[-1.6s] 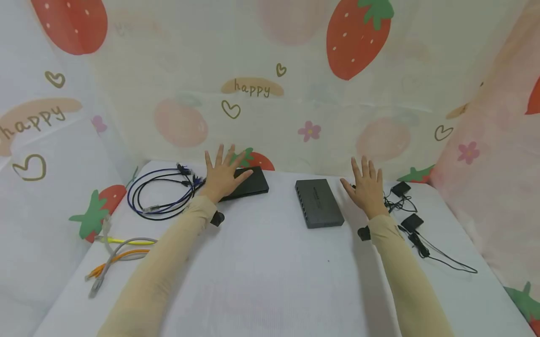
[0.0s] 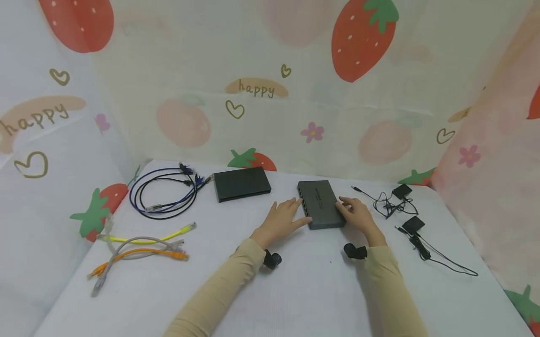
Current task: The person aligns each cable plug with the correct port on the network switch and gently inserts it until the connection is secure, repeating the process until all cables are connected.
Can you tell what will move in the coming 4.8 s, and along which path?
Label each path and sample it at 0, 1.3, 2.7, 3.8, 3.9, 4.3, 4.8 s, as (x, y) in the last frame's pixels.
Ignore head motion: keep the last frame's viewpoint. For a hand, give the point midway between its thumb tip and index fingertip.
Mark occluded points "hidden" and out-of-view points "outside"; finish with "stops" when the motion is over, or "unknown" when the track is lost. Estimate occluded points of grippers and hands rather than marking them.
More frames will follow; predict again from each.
gray network switch: (321, 204) (317, 203) (307, 204) (303, 201) (303, 201) (301, 200) (298, 200)
left hand: (300, 206) (307, 212) (295, 210) (292, 209) (291, 209) (288, 207) (286, 207)
right hand: (330, 198) (326, 199) (314, 206) (302, 209) stops

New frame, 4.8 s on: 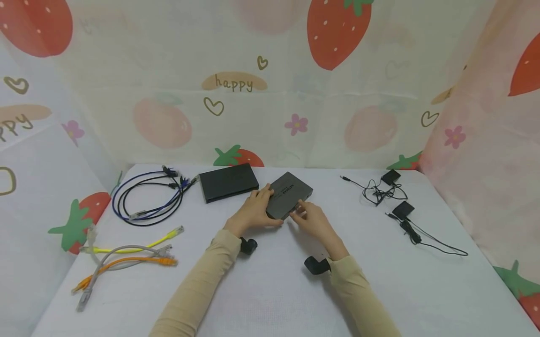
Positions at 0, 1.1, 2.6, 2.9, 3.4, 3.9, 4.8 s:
black power adapter with cord: (380, 191) (380, 191) (382, 191) (374, 193) (359, 196) (356, 195) (353, 196)
right hand: (290, 204) (342, 186) (335, 185) (325, 187) (311, 189) (309, 189) (306, 196)

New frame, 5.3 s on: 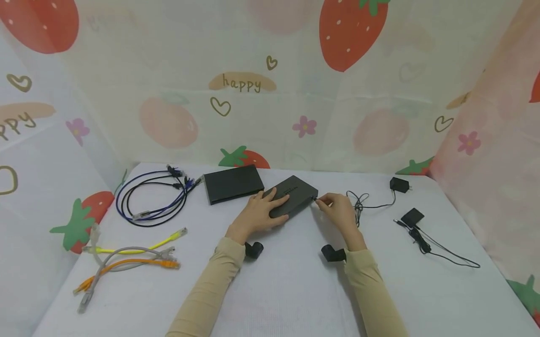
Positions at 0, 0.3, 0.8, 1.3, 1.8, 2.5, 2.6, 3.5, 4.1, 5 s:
left hand: (284, 204) (284, 205) (283, 204) (283, 204) (283, 204) (284, 207) (284, 208) (282, 211) (267, 199) (267, 210)
right hand: (311, 199) (310, 200) (309, 199) (310, 198) (310, 197) (309, 200) (309, 201) (308, 202) (295, 204) (298, 204)

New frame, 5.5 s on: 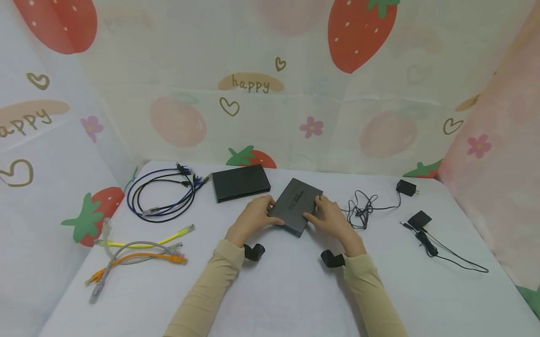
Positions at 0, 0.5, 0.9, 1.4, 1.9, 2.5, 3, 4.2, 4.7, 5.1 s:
gray network switch: (295, 206) (297, 207) (299, 208) (303, 208) (308, 209) stops
left hand: (276, 212) (279, 215) (283, 218) (289, 219) (292, 222) (293, 225) (295, 225) (303, 228) (307, 228) (309, 228)

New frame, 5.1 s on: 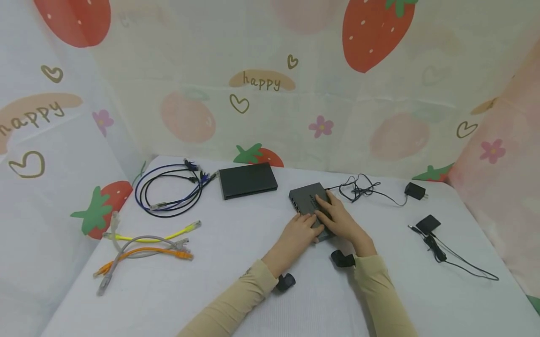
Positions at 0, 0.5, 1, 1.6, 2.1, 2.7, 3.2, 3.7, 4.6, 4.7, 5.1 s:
short gray ethernet cable: (128, 243) (128, 243) (128, 243) (128, 243) (126, 244) (151, 232) (154, 217) (175, 198) (232, 191) (241, 193) (251, 195)
left hand: (315, 228) (304, 227) (257, 230) (196, 240) (182, 242) (164, 231) (167, 217) (185, 200) (239, 190) (244, 192) (257, 192)

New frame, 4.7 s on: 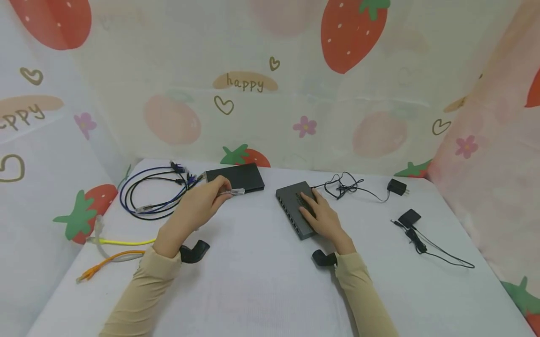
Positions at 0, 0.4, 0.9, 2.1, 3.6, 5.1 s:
short gray ethernet cable: (226, 193) (237, 195) (216, 221) (220, 218) (224, 213) (222, 210)
left hand: (230, 192) (243, 192) (257, 192) (269, 203) (273, 200) (275, 198)

